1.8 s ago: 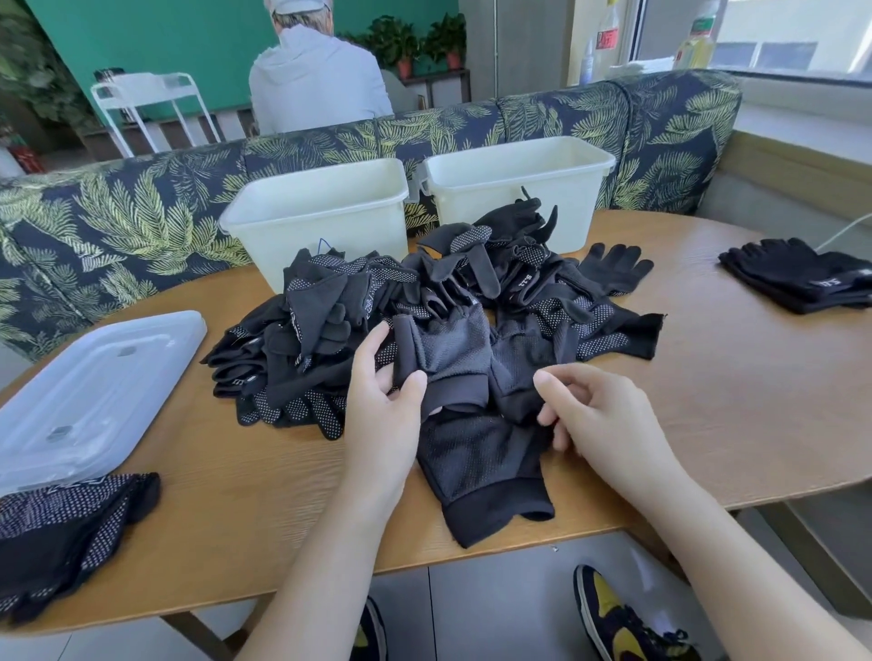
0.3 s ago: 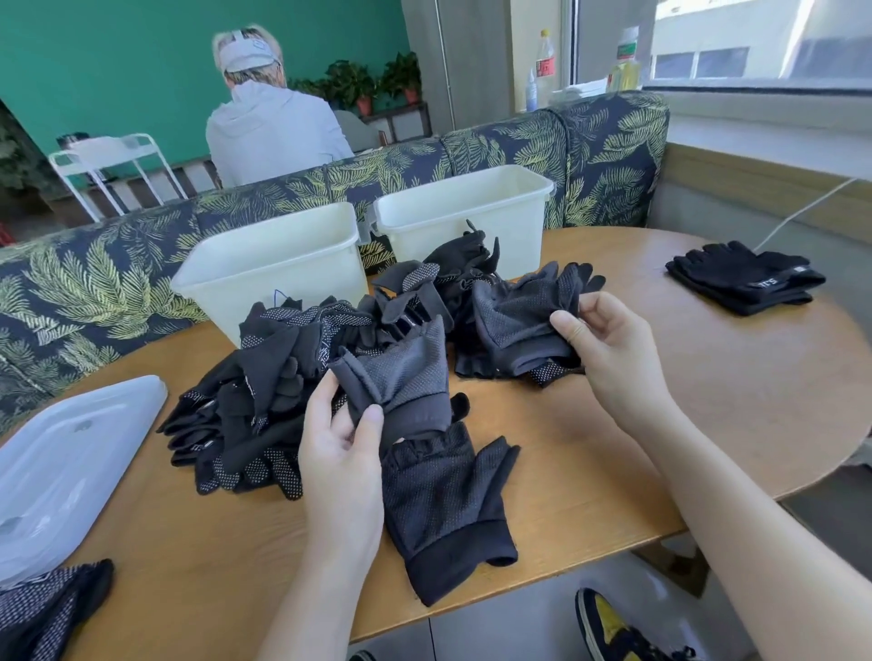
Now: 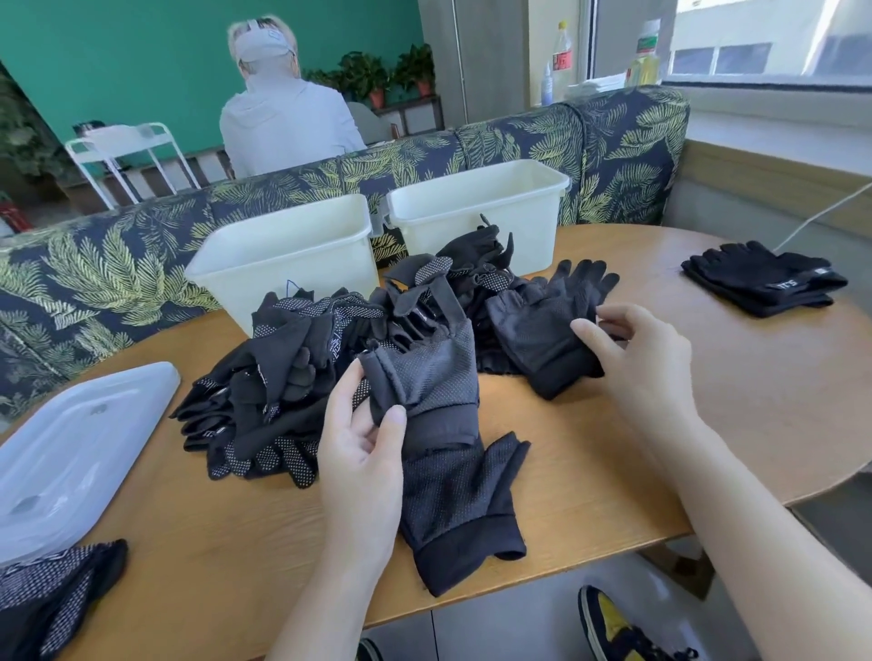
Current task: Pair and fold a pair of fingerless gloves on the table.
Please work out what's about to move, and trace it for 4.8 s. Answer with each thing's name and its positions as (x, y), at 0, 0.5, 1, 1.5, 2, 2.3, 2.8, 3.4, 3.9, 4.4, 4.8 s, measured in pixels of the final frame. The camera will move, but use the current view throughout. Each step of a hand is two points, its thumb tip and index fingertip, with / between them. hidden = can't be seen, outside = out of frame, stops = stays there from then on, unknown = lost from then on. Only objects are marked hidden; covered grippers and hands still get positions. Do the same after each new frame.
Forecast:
black fingerless glove with 5.11 strap: (426, 379) (435, 412) (414, 397) (440, 416) (445, 442) (453, 453) (459, 470) (452, 481) (462, 473) (633, 462) (719, 376)
black fingerless glove with mesh palm: (461, 507) (461, 507) (461, 507) (461, 507) (461, 507) (461, 507) (461, 507) (461, 507) (463, 587) (678, 569) (772, 446)
left hand: (394, 410)/(364, 355) (402, 433)/(364, 374) (410, 459)/(412, 391) (411, 445)/(405, 409) (409, 449)/(394, 405) (442, 479)/(396, 405) (448, 489)/(401, 430) (429, 488)/(420, 444) (446, 526)/(441, 484) (650, 526)/(628, 480) (757, 414)/(718, 392)
right hand: (577, 323)/(596, 313) (494, 381)/(498, 378) (442, 401)/(420, 418) (467, 398)/(429, 394) (468, 454)/(461, 430) (477, 455)/(477, 433) (480, 457)/(500, 422) (466, 458)/(468, 436) (483, 534)/(479, 498) (691, 524)/(658, 489) (774, 406)/(757, 384)

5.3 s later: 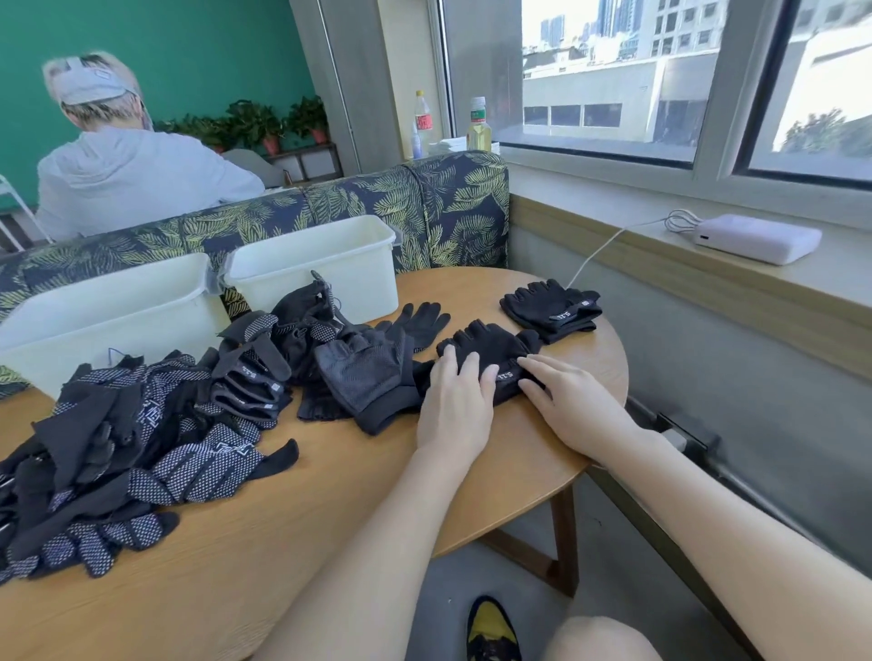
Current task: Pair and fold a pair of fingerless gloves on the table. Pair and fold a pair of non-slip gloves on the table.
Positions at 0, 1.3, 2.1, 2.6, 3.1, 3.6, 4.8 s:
black fingerless glove with 5.11 strap: (488, 354) (498, 333) stops
black fingerless glove with mesh palm: (504, 390) (500, 369) stops
black dotted non-slip glove: (204, 466) (204, 466) (217, 463) (224, 493) (261, 503) (228, 503) (220, 486)
left hand: (491, 367)/(472, 352) (356, 491)/(357, 461) (206, 500)/(192, 463) (223, 513)/(215, 476) (233, 508)/(236, 476) (193, 500)/(198, 471) (208, 504)/(208, 489)
right hand: (524, 380)/(520, 356) (392, 474)/(408, 467) (275, 457)/(290, 434) (239, 541)/(243, 529) (271, 480)/(290, 451) (258, 472)/(263, 476) (273, 430)/(283, 431)

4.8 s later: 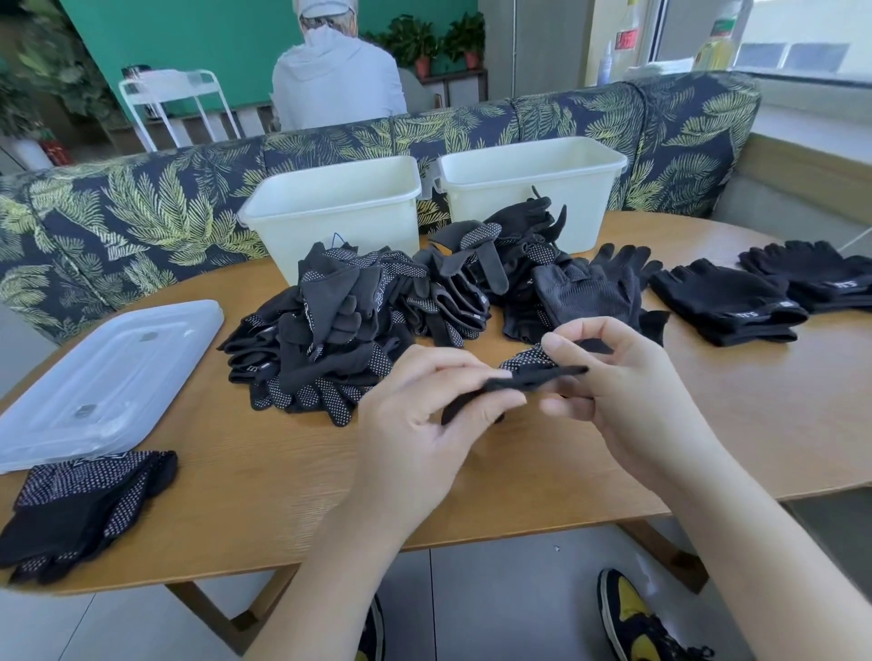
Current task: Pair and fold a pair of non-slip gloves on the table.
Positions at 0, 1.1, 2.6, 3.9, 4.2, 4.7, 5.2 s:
black dotted non-slip glove: (518, 375) (490, 476) (482, 507) stops
black dotted non-slip glove: (337, 297) (337, 297) (330, 296) (320, 279) (354, 296) (454, 410) (478, 380)
left hand: (511, 388)/(500, 375) (453, 401)/(457, 375) (310, 356)/(288, 332) (275, 313)/(258, 290) (285, 312)/(270, 291) (425, 352)/(435, 337) (434, 327)/(414, 255)
right hand: (550, 334)/(554, 338) (501, 405)/(512, 414) (331, 300)/(335, 281) (288, 204)/(284, 201) (326, 211)/(328, 207) (433, 313)/(430, 302) (474, 336)/(456, 314)

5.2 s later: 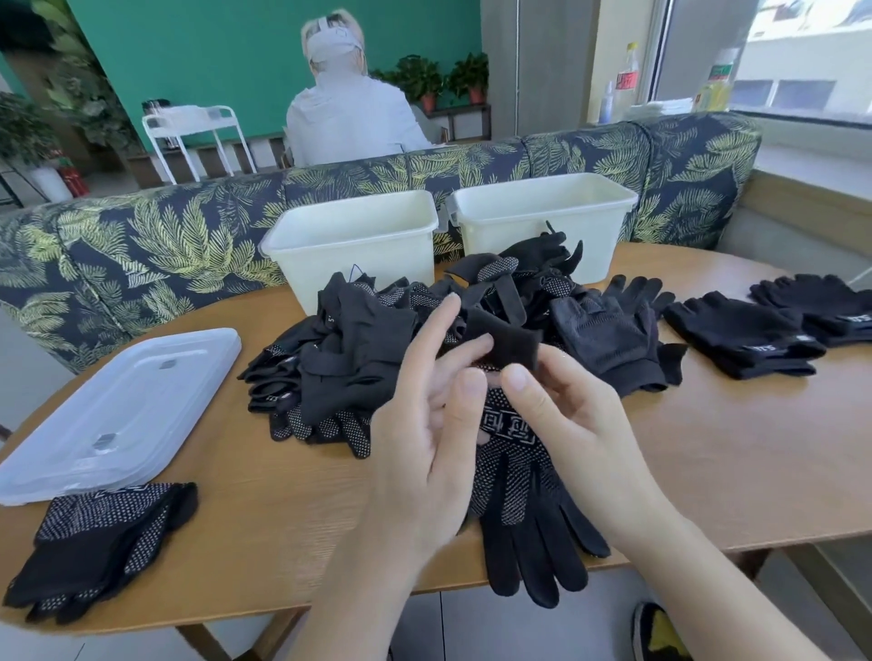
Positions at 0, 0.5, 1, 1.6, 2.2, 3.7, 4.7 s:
black dotted non-slip glove: (538, 534) (538, 534) (538, 534) (538, 534) (526, 504) (519, 503) (524, 488)
black dotted non-slip glove: (507, 416) (536, 426) (519, 469) (520, 494) (517, 496) (515, 496) (516, 483)
left hand: (476, 368)/(452, 296) (500, 397)/(513, 371) (483, 407)/(495, 377) (502, 447)/(494, 398) (487, 429)/(494, 404) (483, 438)/(488, 412) (478, 410)/(479, 394)
right hand: (509, 375)/(488, 352) (561, 360)/(522, 348) (534, 496)/(515, 487) (547, 480)/(529, 481) (503, 416)/(505, 389) (502, 415)/(503, 390) (512, 400)/(537, 381)

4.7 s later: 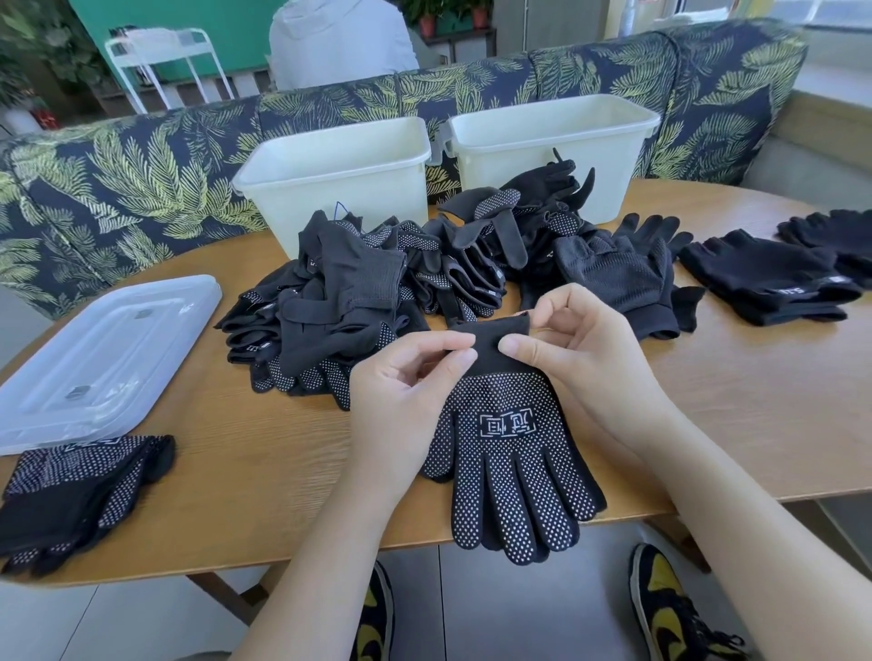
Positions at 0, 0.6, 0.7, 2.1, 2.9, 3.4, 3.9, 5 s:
black dotted non-slip glove: (512, 450) (517, 445) (518, 446) (523, 344) hidden hidden (552, 330) (557, 458)
black dotted non-slip glove: (510, 436) (514, 432) (514, 433) (492, 286) (432, 145) (453, 187) (495, 260) (533, 395)
left hand: (469, 359)/(471, 341) (476, 347)/(457, 324) (477, 348)/(463, 325) (443, 173)/(437, 114) outside outside (449, 84)/outside (541, 310)/(547, 271)
right hand: (507, 348)/(536, 327) (520, 334)/(542, 324) (522, 334)/(546, 325) (538, 349)/(522, 314) (592, 255)/(609, 173) (666, 289)/(651, 275) (547, 409)/(525, 335) (580, 497)/(550, 379)

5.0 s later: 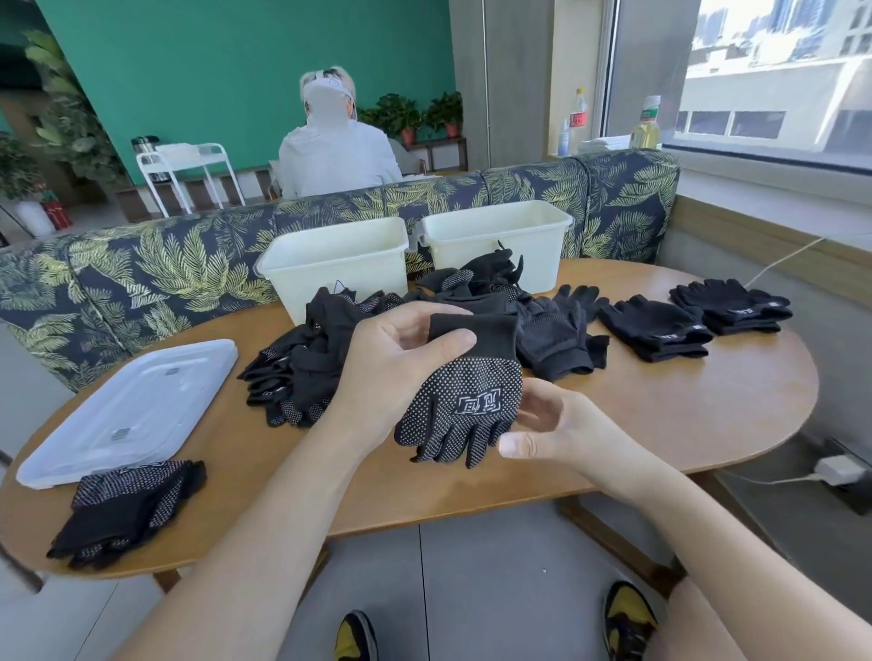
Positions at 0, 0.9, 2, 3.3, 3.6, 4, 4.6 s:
black dotted non-slip glove: (463, 402) (470, 442) (461, 438) stops
black dotted non-slip glove: (466, 391) (468, 433) (460, 430) stops
left hand: (468, 341)/(469, 318) (453, 387)/(453, 362) (481, 501)/(476, 480) (492, 476)/(496, 465) (491, 476)/(498, 465) (454, 498)/(446, 465) (447, 462)/(446, 453)
right hand: (493, 447)/(484, 391) (505, 450)/(540, 461) (490, 498)/(487, 473) (523, 457)/(518, 452) (524, 469)/(519, 464) (512, 449)/(512, 448) (487, 467)/(488, 469)

